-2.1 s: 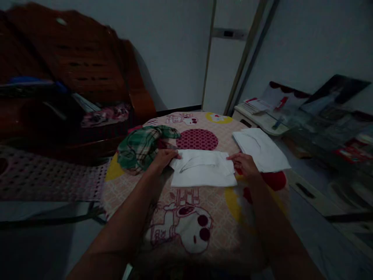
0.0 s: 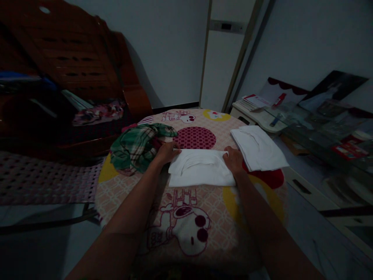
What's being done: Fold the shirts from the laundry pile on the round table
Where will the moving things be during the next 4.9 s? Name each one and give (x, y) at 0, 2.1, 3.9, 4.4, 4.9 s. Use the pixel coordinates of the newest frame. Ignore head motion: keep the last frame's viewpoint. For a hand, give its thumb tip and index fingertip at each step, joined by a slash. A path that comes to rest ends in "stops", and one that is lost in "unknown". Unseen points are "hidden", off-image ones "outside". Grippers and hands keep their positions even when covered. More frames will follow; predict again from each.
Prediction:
folded white shirt: (201, 167) (267, 136) (261, 147) stops
green plaid shirt: (136, 146) (136, 146) (145, 150) (154, 149) (206, 147)
left hand: (179, 151)/(178, 150) (253, 114)/(256, 106) (145, 137)/(143, 131) (192, 137)/(196, 136) (172, 139)/(176, 135)
right hand: (227, 154)/(224, 151) (285, 154)/(290, 157) (210, 152)/(207, 152) (205, 152)/(203, 148) (235, 145)/(232, 145)

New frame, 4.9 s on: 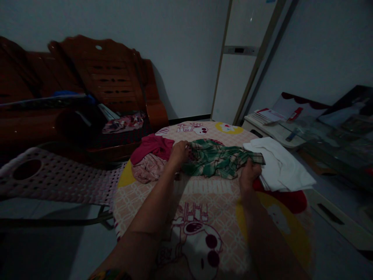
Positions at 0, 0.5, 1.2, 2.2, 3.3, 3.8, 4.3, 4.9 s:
green plaid shirt: (219, 159) (220, 160) (219, 160) (212, 157) (215, 154) (209, 153) (202, 152) (205, 152)
pale pink patterned garment: (149, 168) (148, 168) (138, 167) (141, 169) stops
left hand: (186, 149)/(190, 146) (188, 158)/(187, 156) (166, 169)/(162, 173) (176, 141)/(174, 137) (192, 144)/(191, 147) unknown
right hand: (250, 159)/(246, 158) (252, 159)/(248, 156) (251, 160)/(247, 159) (246, 158)/(244, 155) (239, 156)/(239, 154) (227, 156)/(226, 159) (225, 162)/(222, 162) (226, 165)/(225, 165)

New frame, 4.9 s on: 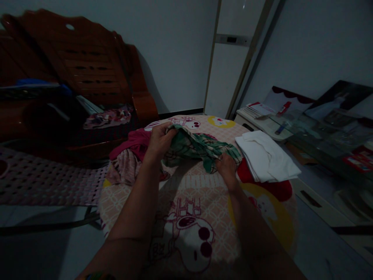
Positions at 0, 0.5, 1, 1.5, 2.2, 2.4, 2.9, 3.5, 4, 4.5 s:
green plaid shirt: (197, 147) (199, 154) (189, 154) (188, 154) (187, 153) (188, 152) (212, 161) (211, 161) (208, 169) (203, 189)
left hand: (177, 130)/(177, 134) (193, 136)/(190, 143) (173, 130)/(170, 136) (169, 132)/(166, 137) (167, 129)/(164, 134) (168, 130)/(165, 134) (195, 163)/(195, 153) (194, 163)/(195, 161) (194, 165)/(190, 163) (177, 168)/(181, 164)
right hand: (218, 159)/(218, 159) (216, 161)/(213, 156) (221, 166)/(217, 162) (220, 155)/(218, 149) (200, 170)/(203, 162) (213, 160)/(211, 159) (245, 152)/(242, 149) (235, 164)/(239, 165) (229, 169)/(228, 172) (240, 168)/(239, 168)

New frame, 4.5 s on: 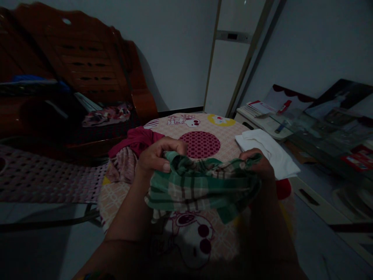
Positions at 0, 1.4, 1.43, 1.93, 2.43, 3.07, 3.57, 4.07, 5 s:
green plaid shirt: (203, 187) (197, 147) (197, 147) (195, 150) (195, 151) (195, 152) (197, 152) (198, 149) (201, 149)
left hand: (176, 166)/(180, 162) (181, 113)/(180, 101) (182, 116)/(181, 102) (171, 149)/(171, 150) (178, 161)/(174, 165) (169, 151)/(168, 149) (158, 150)/(161, 145) (183, 186)/(185, 179) (175, 167)/(176, 165)
right hand: (240, 166)/(238, 166) (221, 119)/(224, 106) (220, 120)/(223, 106) (222, 153)/(220, 155) (215, 170)/(215, 173) (233, 159)/(232, 160) (254, 158)/(252, 153) (238, 169)/(233, 166) (258, 163)/(254, 160)

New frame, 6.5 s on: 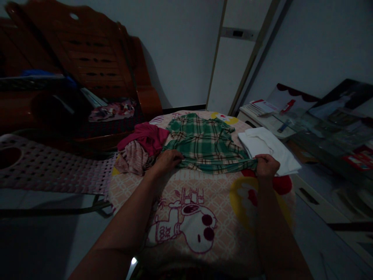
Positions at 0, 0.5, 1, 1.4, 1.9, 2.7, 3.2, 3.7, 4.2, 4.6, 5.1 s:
left hand: (179, 160)/(183, 160) (178, 162)/(183, 160) (179, 158)/(181, 159) (176, 159)/(179, 158) (177, 161)/(181, 159) (176, 156)/(180, 157) (180, 158)/(182, 159) (176, 152)/(176, 153) (178, 167)/(176, 170) (176, 165)/(171, 169) (178, 163)/(174, 168)

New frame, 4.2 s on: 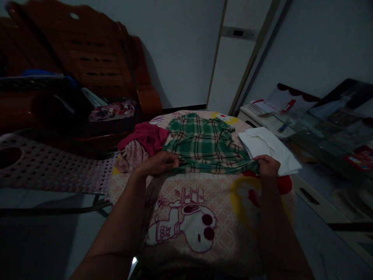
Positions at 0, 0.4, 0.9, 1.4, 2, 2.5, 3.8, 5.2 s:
green plaid shirt: (205, 145) (205, 146) (205, 146) (204, 148) (204, 148) (204, 148) (204, 157) (204, 162)
left hand: (178, 167)/(177, 169) (177, 165)/(171, 169) (178, 163)/(174, 168) (177, 169)/(171, 173) (174, 165)/(176, 164) (175, 162)/(174, 163) (174, 191)/(168, 190) (171, 134)/(172, 131)
right hand: (259, 161)/(254, 159) (259, 161)/(254, 159) (259, 161)/(254, 159) (259, 161)/(254, 160) (259, 161)/(255, 160) (260, 162)/(255, 160) (260, 178)/(256, 180) (244, 131)/(245, 132)

